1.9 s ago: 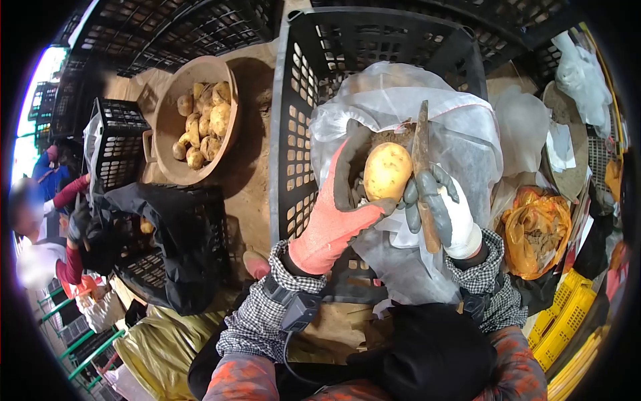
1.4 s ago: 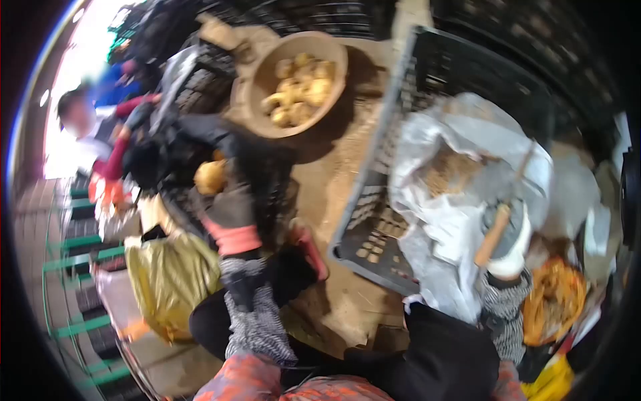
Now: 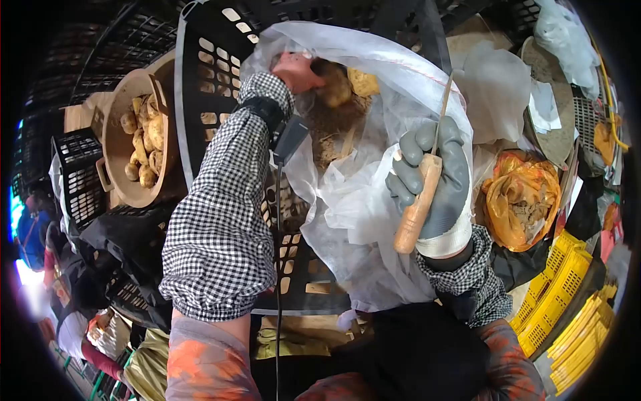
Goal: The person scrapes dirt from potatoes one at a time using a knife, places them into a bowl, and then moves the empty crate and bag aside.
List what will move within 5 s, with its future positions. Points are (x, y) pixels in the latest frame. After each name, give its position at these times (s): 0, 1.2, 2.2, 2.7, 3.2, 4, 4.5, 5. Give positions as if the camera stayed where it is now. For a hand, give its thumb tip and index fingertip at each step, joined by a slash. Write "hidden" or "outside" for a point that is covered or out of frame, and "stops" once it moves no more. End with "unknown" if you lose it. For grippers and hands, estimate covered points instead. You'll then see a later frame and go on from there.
wooden-handled knife: (432, 165) (435, 166) (427, 150) (415, 118) (407, 95) (404, 107) (417, 171) (436, 167)
large smooth yellow potato: (364, 82) (364, 82) (206, 386) outside outside hidden hidden hidden
large dirt-patched potato: (335, 87) (335, 87) (335, 87) (335, 87) (335, 87) (335, 87) (335, 87) (352, 152)
left hand: (327, 85)/(321, 58) (329, 101)/(322, 84) (184, 331)/(235, 273) outside outside outside outside (341, 162)/(360, 139)
right hand: (454, 130)/(425, 145) (456, 132)/(433, 143) (438, 122)/(420, 127) (415, 107)/(410, 84) (406, 90)/(390, 84) (403, 97)/(384, 93) (432, 133)/(411, 145) (459, 132)/(434, 142)

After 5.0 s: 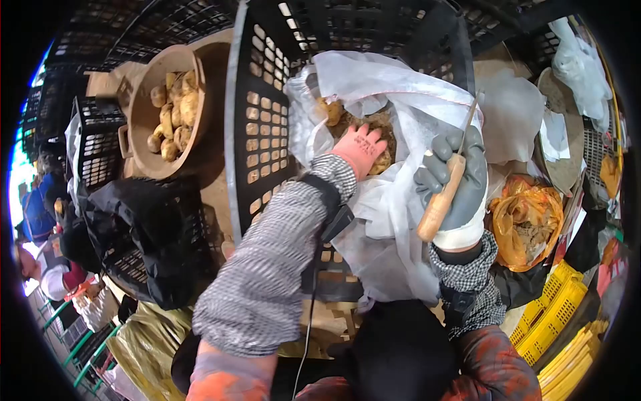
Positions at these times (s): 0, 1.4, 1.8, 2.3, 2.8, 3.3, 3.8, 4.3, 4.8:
wooden-handled knife: (456, 165) (369, 199) (359, 197) (354, 185) (358, 197) (366, 196) (354, 205) stops
large dirt-patched potato: (375, 155) (325, 203) (326, 204) (328, 198) (329, 196) (329, 190) (335, 193) (330, 195) (328, 194)
left hand: (366, 162)/(385, 142) (305, 202)/(319, 167) (322, 203)/(310, 160) (313, 198)/(327, 171) (329, 217)/(305, 158) (292, 177)/(328, 166) (338, 215)/(327, 179) (328, 214)/(317, 175) (319, 211)/(328, 174)
right hand: (477, 138)/(456, 144) (372, 205)/(358, 189) (356, 220)/(343, 201) (364, 211)/(358, 195) (366, 211)/(358, 195) (370, 202)/(361, 183) (365, 220)/(360, 192) (366, 227)/(359, 194) (360, 223)/(359, 193)

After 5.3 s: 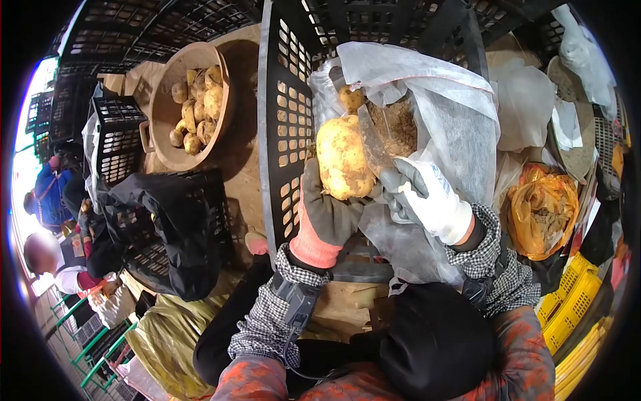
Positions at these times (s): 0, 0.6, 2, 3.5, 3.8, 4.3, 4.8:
wooden-handled knife: (387, 172) (391, 169) (390, 170) (409, 160) (406, 161) (401, 164) (408, 169)
large dirt-patched potato: (346, 157) (348, 158) (358, 183) (358, 168) (358, 171) (359, 170) (348, 206)
left hand: (307, 161)/(344, 142) (321, 171)/(349, 148) (361, 192)/(354, 151) (356, 181)/(337, 140) (346, 170)/(338, 138) (351, 168)/(338, 136) (357, 227)/(323, 163)
right hand: (395, 188)/(392, 165) (390, 167)/(386, 188) (396, 189)/(379, 172) (407, 158)/(397, 163) (399, 161)/(396, 145) (386, 179)/(387, 151) (399, 158)/(390, 150)

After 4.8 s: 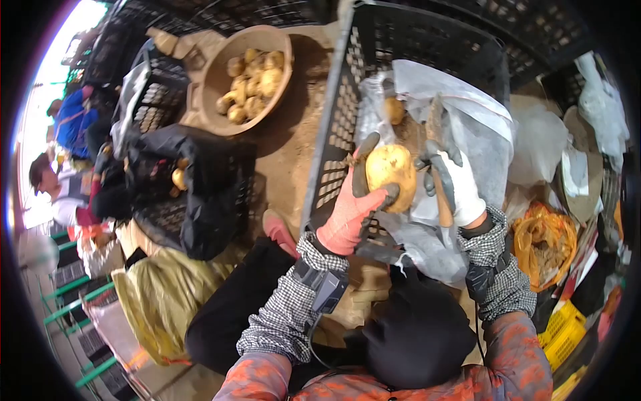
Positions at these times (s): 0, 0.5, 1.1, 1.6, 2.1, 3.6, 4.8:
wooden-handled knife: (438, 165) (439, 161) (435, 159) (479, 156) (484, 145) (424, 164) (451, 148)
large dirt-patched potato: (391, 177) (152, 367) hidden hidden hidden hidden hidden
medium yellow potato: (394, 111) (394, 111) (394, 111) (394, 111) (394, 109) (404, 160) (416, 138)
left hand: (396, 195)/(376, 140) (169, 378)/(126, 353) (140, 347)/(142, 336) (322, 213)/(336, 182) (396, 116)/(393, 98) (401, 174)/(406, 135) (392, 130)/(410, 117)
right hand: (433, 154)/(426, 148) (430, 144)/(428, 140) (426, 140)/(424, 135) (491, 135)/(476, 134) (494, 131)/(474, 138) (429, 175)/(427, 152) (454, 142)/(442, 151)

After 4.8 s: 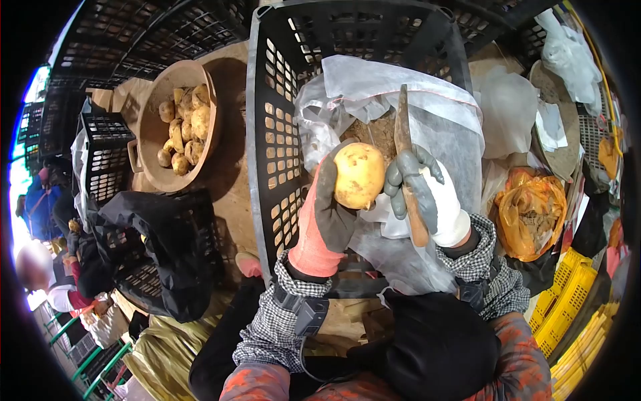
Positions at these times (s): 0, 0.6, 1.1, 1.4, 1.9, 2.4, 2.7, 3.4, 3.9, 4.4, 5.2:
wooden-handled knife: (408, 168) (410, 171) (400, 177) (391, 183) (397, 178) (402, 189) (433, 173) (459, 163) (453, 162) (454, 157) (419, 170)
medium yellow potato: (359, 175) (369, 172) (361, 176) (358, 182) (363, 174) (359, 183) (208, 231) hidden hidden hidden hidden
small round yellow potato: hidden hidden hidden hidden hidden hidden hidden hidden hidden (389, 124) (392, 160)
left hand: (324, 179)/(348, 146) (352, 172)/(348, 142) (342, 169)/(350, 138) (364, 182)/(358, 149) (375, 196)/(355, 143) (369, 206)/(355, 162) (167, 249)/(193, 203) (375, 120)/(373, 114) (380, 91)/(378, 76) (390, 131)/(386, 106) (358, 171)/(355, 142)
right hand: (410, 163)/(397, 172) (411, 170)/(396, 167) (402, 186)/(388, 167) (396, 199)/(388, 170) (393, 186)/(383, 184) (407, 202)/(403, 174) (442, 142)/(430, 163) (481, 137)/(458, 147) (474, 133)/(448, 148) (472, 132)/(448, 146) (412, 177)/(390, 154)

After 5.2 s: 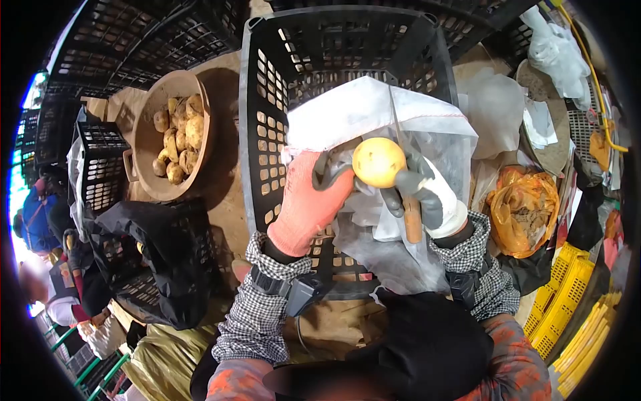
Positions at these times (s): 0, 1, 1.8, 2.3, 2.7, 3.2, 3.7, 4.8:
white fabric bag: (386, 175) (357, 179) (357, 179) (379, 188) (438, 245) outside outside hidden
small round yellow potato: (379, 162) (242, 364) hidden hidden hidden hidden hidden hidden
left hand: (347, 174)/(344, 147) (239, 377)/(229, 344) unknown
right hand: (399, 177)/(377, 156) (386, 179)/(372, 167) (470, 245)/(472, 230) (458, 216)/(450, 203) (597, 255)/(601, 236) outside unknown

